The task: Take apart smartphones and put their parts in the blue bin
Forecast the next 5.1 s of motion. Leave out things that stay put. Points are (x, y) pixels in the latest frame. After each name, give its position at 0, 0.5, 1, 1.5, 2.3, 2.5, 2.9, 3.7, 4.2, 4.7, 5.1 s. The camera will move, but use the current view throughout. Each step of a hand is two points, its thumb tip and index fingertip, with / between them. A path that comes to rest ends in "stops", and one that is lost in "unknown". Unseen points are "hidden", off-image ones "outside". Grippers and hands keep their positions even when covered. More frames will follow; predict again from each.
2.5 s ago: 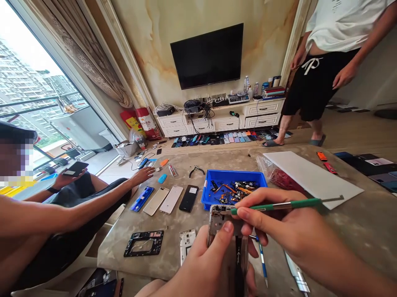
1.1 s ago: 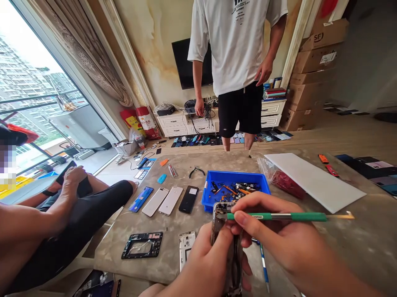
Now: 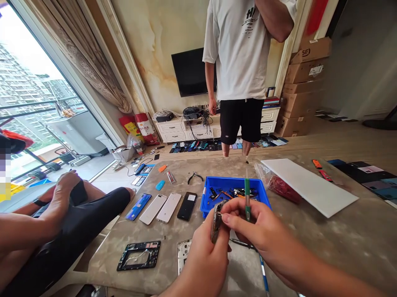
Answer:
opened smartphone chassis: (216, 224) (217, 225) (218, 244) (213, 253) (217, 242) (208, 231) (205, 232) (200, 225) (197, 223) (197, 225) (217, 233)
green-handled pry tool: (247, 195) (248, 195) (268, 177) (300, 207) (255, 214) (261, 213) (259, 208) (237, 247) (233, 254) (233, 254) hidden
white electric screwdriver: (288, 272) (288, 272) (288, 272) (288, 272) (288, 272) (288, 272) (288, 272) (288, 272) (310, 256) (338, 234) (369, 211)
right hand: (223, 217)/(223, 219) (222, 215)/(223, 220) (245, 180)/(253, 185) (280, 184)/(258, 207) (240, 215)/(239, 224) (245, 238)/(249, 244) (247, 227)/(250, 228) (230, 248)/(231, 243) unknown

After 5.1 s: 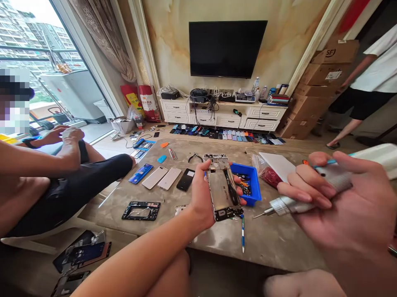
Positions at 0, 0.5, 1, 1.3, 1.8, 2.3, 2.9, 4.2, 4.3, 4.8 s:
opened smartphone chassis: (222, 188) (232, 185) (227, 183) (226, 182) (223, 181) (220, 182) (218, 183) (214, 164) (214, 164) (211, 164)
white electric screwdriver: (338, 180) (335, 191) (321, 186) (319, 186) (317, 189) (312, 187) (312, 189) (268, 147) stops
left hand: (210, 162)/(232, 163) (223, 162)/(241, 158) (219, 160)/(234, 157) (210, 157)/(234, 153) (214, 158)/(229, 155) (213, 159)/(226, 156) (211, 161)/(221, 161) (210, 150)/(218, 153) (210, 150)/(218, 152) (207, 150)/(215, 151)
right hand: (333, 153)/(329, 167) (333, 152)/(327, 178) (311, 152)/(307, 172) (314, 153)/(306, 171) (305, 154)/(301, 174) (305, 153)/(299, 174) (293, 158)/(286, 176) (253, 137)/(253, 147) (253, 138)/(253, 147) (253, 142)/(257, 148)

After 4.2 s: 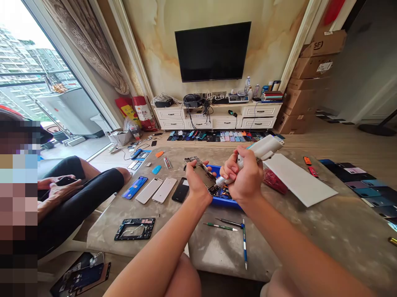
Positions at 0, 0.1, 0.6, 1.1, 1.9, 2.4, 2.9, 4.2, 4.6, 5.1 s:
white electric screwdriver: (251, 158) (251, 159) (252, 161) (246, 160) (259, 160) (258, 160) (255, 161) (258, 161) (259, 158) (262, 160)
right hand: (236, 146)/(239, 156) (237, 147)/(239, 156) (238, 151)/(243, 157) (232, 150)/(236, 158) (243, 150)/(248, 157) (242, 150)/(248, 155) (240, 150)/(245, 158) (246, 150)/(250, 155) stops

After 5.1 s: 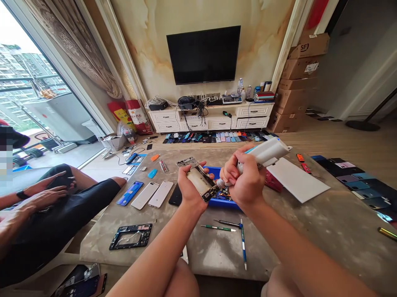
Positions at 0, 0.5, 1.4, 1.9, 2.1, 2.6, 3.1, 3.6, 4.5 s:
white electric screwdriver: (254, 160) (255, 160) (253, 159) (263, 161) (266, 160) (263, 159) (262, 159) (257, 160) (273, 161)
left hand: (191, 165)/(204, 162) (189, 165)/(202, 161) (188, 165)/(199, 162) (185, 164)/(199, 159) (183, 164)/(198, 159) (184, 164)/(199, 159) stops
right hand: (236, 152)/(241, 157) (236, 152)/(242, 156) (234, 151)/(240, 156) (245, 150)/(251, 156) (252, 147)/(257, 156) (248, 148)/(254, 159) (246, 148)/(251, 155) (235, 150)/(242, 156) (251, 150)/(257, 156)

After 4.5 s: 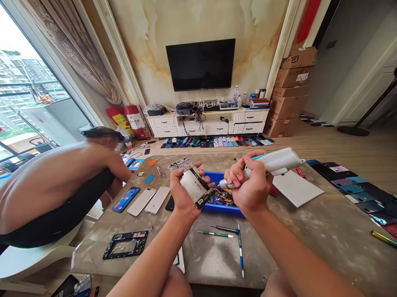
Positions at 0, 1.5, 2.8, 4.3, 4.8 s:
opened smartphone chassis: (193, 183) (195, 184) (180, 189) (217, 197) (217, 197)
white electric screwdriver: (264, 167) (258, 166) (255, 173) (262, 173) (264, 173)
left hand: (184, 169)/(200, 163) (187, 170)/(201, 164) (173, 176)/(184, 170) (218, 180)/(234, 186) (218, 178)/(235, 184)
right hand: (243, 156)/(249, 162) (238, 157)/(244, 163) (247, 171)/(250, 170) (268, 157)/(258, 161) (270, 156)/(264, 164)

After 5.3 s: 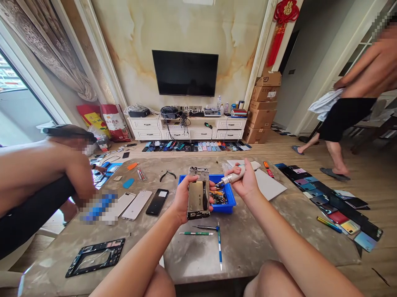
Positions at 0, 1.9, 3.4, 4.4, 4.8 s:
opened smartphone chassis: (198, 194) (176, 201) (151, 203) (169, 192) (163, 194)
green-handled pry tool: (197, 233) (197, 233) (227, 199) (220, 204) (217, 206)
white electric screwdriver: (239, 172) (247, 226) stops
left hand: (199, 177)/(214, 182) (178, 186)/(191, 191) (136, 185)/(168, 180) (156, 175)/(182, 173) (148, 178)/(178, 175)
right hand: (245, 158)/(239, 165) (229, 228)/(231, 221) (209, 194)/(205, 195) (201, 200)/(195, 209) (196, 203)/(191, 212)

